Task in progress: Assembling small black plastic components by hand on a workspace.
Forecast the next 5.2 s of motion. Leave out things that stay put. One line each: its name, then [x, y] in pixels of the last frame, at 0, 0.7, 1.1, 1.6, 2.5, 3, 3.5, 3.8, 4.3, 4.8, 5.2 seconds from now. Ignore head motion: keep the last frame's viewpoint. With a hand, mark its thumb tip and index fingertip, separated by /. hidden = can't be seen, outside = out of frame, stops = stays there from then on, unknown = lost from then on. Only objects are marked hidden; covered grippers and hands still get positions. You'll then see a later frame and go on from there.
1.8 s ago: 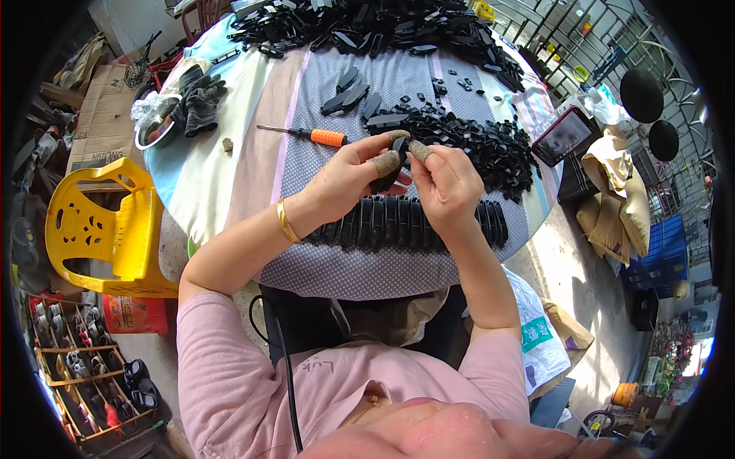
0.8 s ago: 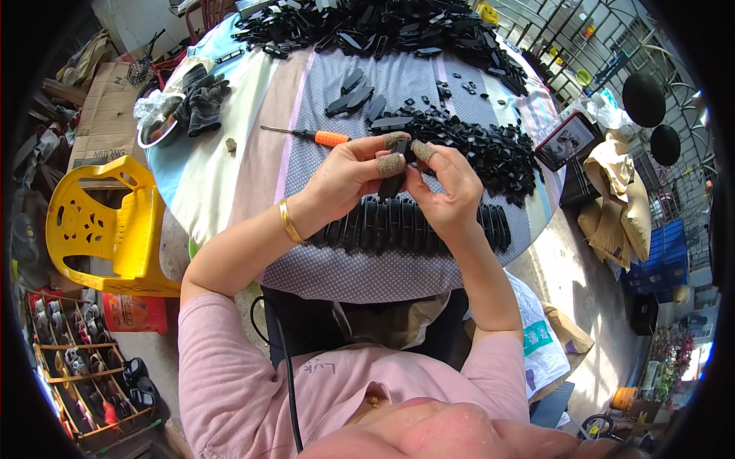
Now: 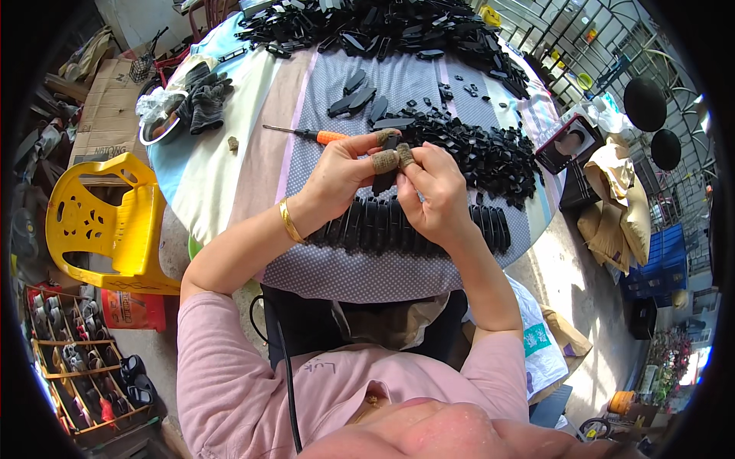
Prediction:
long black plastic clip: [386, 166] [301, 213] stops
long black plastic clip: [342, 104] [342, 104] [342, 101] [384, 125] [395, 161] [397, 174] [384, 167] [314, 150] [282, 207] [288, 208] [288, 208]
left hand: [389, 155]/[397, 138] [301, 197]/[307, 180] [345, 108]/[334, 103] [375, 128]/[379, 122] [404, 168]/[407, 144] [393, 160]/[402, 144] [381, 151]/[394, 142] [316, 146]/[325, 131] [284, 190]/[290, 174] [360, 103]/[348, 103] [370, 99]/[360, 103]
right hand: [405, 173]/[404, 161] [414, 169]/[414, 165] [412, 176]/[411, 168] [430, 146]/[429, 136] [418, 163]/[423, 157] [419, 164]/[423, 160] [401, 171]/[400, 157] [423, 163]/[423, 150] [415, 178]/[414, 169] [414, 166]/[414, 157] [421, 157]/[424, 149]

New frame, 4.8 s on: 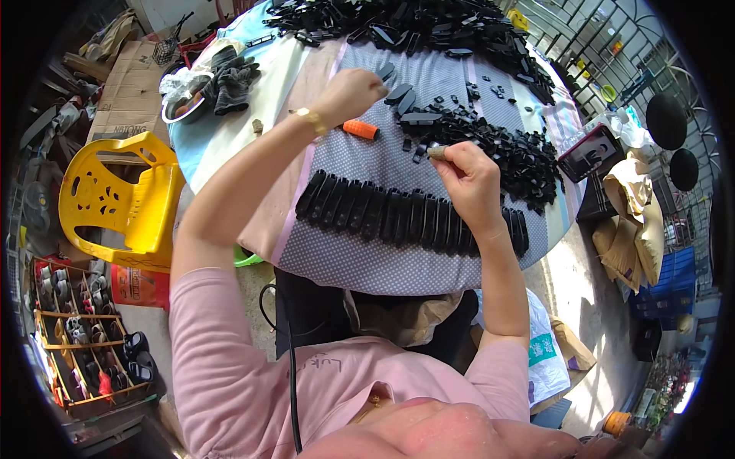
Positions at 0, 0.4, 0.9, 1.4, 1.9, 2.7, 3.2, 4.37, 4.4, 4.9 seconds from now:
long black plastic clip: [397, 94] [392, 96] [425, 158] [427, 163] [415, 173] [295, 162] [300, 192] stops
long black plastic clip: [405, 103] [401, 103] [390, 116] [390, 116] [390, 116] [390, 116] [390, 116] [416, 150] [416, 154] [416, 176]
left hand: [383, 96]/[371, 94] [393, 92]/[383, 95] [413, 141]/[425, 138] [415, 157]/[429, 142] [413, 162]/[420, 149] [295, 144]/[308, 138] [313, 156]/[316, 141] [407, 141]/[418, 117] [412, 146]/[422, 119] [413, 163]/[423, 144]
right hand: [436, 161]/[436, 153] [443, 152]/[446, 145] [446, 150]/[454, 144] [446, 152]/[454, 148] [430, 167]/[436, 160] [447, 164]/[449, 156] [449, 173]/[450, 169] [443, 154]/[445, 146] [443, 154]/[447, 146] [429, 165]/[433, 156]

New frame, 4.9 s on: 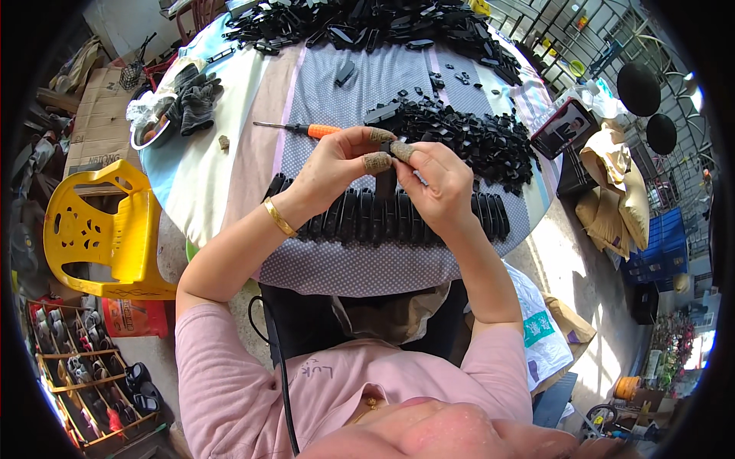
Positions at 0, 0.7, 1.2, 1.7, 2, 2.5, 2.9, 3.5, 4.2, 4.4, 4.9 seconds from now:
long black plastic clip: [386, 172] [277, 144] [258, 194] stops
long black plastic clip: [382, 112] [382, 112] [382, 112] [384, 114] [385, 110] [387, 162] [385, 161] [262, 146] [249, 188] stops
long black plastic clip: [345, 73] [345, 73] [345, 73] [345, 73] [345, 73] [345, 73] [345, 73] [345, 73] [345, 73] [347, 71] [381, 90]
left hand: [383, 159]/[392, 140] [279, 137]/[289, 129] [258, 174]/[263, 160] [385, 116]/[379, 106] [382, 99]/[389, 112] [386, 150]/[399, 144] [387, 151]/[400, 143] [263, 142]/[268, 140] [286, 123]/[280, 117] [346, 87]/[331, 83] [369, 90]/[375, 85]
right hand: [399, 159]/[402, 150] [439, 139]/[440, 127] [422, 159]/[425, 152] [427, 138]/[427, 129] [427, 136]/[433, 129] [410, 149]/[416, 145] [401, 156]/[406, 144] [425, 147]/[424, 139] [411, 147]/[415, 142] [410, 150]/[416, 144] [417, 142]/[425, 130]

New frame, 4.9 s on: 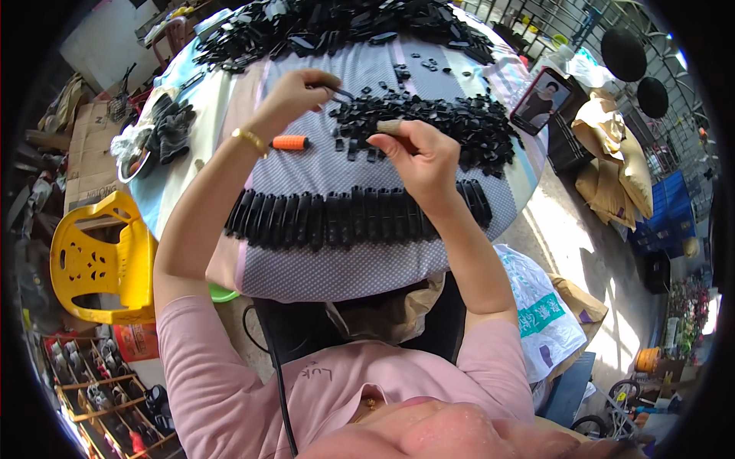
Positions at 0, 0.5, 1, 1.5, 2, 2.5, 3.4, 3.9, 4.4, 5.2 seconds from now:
orange-handled screwdriver: [279, 142] [279, 142] [279, 142] [279, 142] [279, 142] [268, 142] [501, 155] [491, 160] [488, 147] [478, 146]
long black plastic clip: [335, 92] [319, 150] [324, 174] [327, 177] [313, 179] [203, 192] [214, 206] stops
left hand: [326, 94]/[333, 88] [312, 151]/[323, 116] [333, 161]/[340, 142] [327, 166]/[346, 141] [321, 159]/[333, 143] [205, 180]/[216, 164] [227, 143]/[227, 127] [534, 144]/[520, 138] [515, 130]/[515, 144] [498, 124]/[502, 138]
right hand: [372, 139]/[379, 125] [344, 175]/[359, 160] [353, 162]/[359, 150] [348, 162]/[353, 153] [329, 180]/[334, 159] [286, 144]/[283, 131] [511, 121]/[492, 122] [497, 131]/[482, 151] [486, 130]/[474, 143] [474, 127]/[462, 138]

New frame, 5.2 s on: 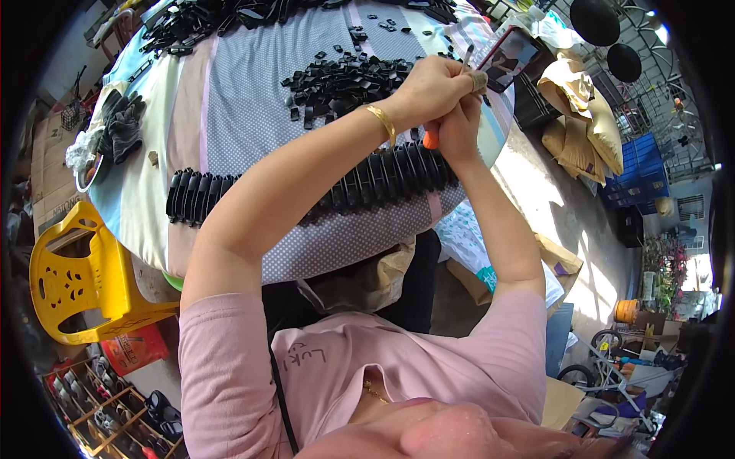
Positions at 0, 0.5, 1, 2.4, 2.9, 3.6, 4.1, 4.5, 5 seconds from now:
orange-handled screwdriver: [447, 103] [432, 104] [418, 100] [381, 109] [361, 110] [333, 109] [315, 109] [304, 112] [300, 123]
left hand: [468, 80]/[472, 94] [454, 77]/[461, 89] [440, 74]/[446, 89] [400, 78]/[413, 87] [379, 78]/[396, 88] [348, 71]/[369, 80] [330, 73]/[350, 78] [319, 74]/[339, 80] [311, 92]/[331, 94]
right hand: [441, 84]/[429, 95] [424, 82]/[415, 92] [410, 84]/[401, 94] [376, 84]/[366, 105] [357, 90]/[347, 108] [326, 87]/[320, 107] [307, 82]/[305, 109] [295, 90]/[294, 116] [293, 91]/[289, 113]

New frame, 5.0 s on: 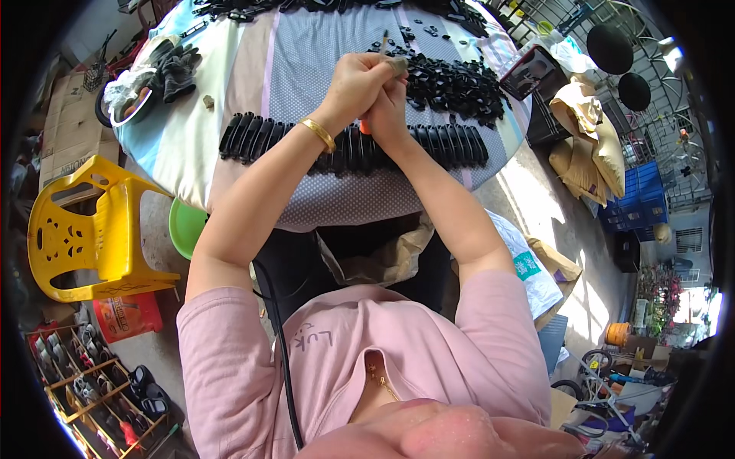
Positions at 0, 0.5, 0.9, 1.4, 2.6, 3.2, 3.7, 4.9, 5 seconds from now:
orange-handled screwdriver: [374, 88] [353, 82] [349, 82] [332, 85] [300, 80] [287, 81] [276, 79] [257, 75] [257, 77]
left hand: [382, 68]/[395, 75] [362, 58]/[376, 66] [357, 53]/[371, 64] [338, 62]/[357, 65] [305, 57]/[322, 63] [290, 54]/[309, 57] [281, 57]/[297, 60] [264, 49]/[278, 55] [260, 50]/[275, 52]
right hand: [366, 66]/[358, 83] [343, 68]/[337, 91] [335, 68]/[331, 87] [320, 72]/[317, 90] [289, 68]/[285, 87] [274, 66]/[272, 90] [263, 65]/[260, 88] [244, 63]/[242, 84] [243, 63]/[242, 84]

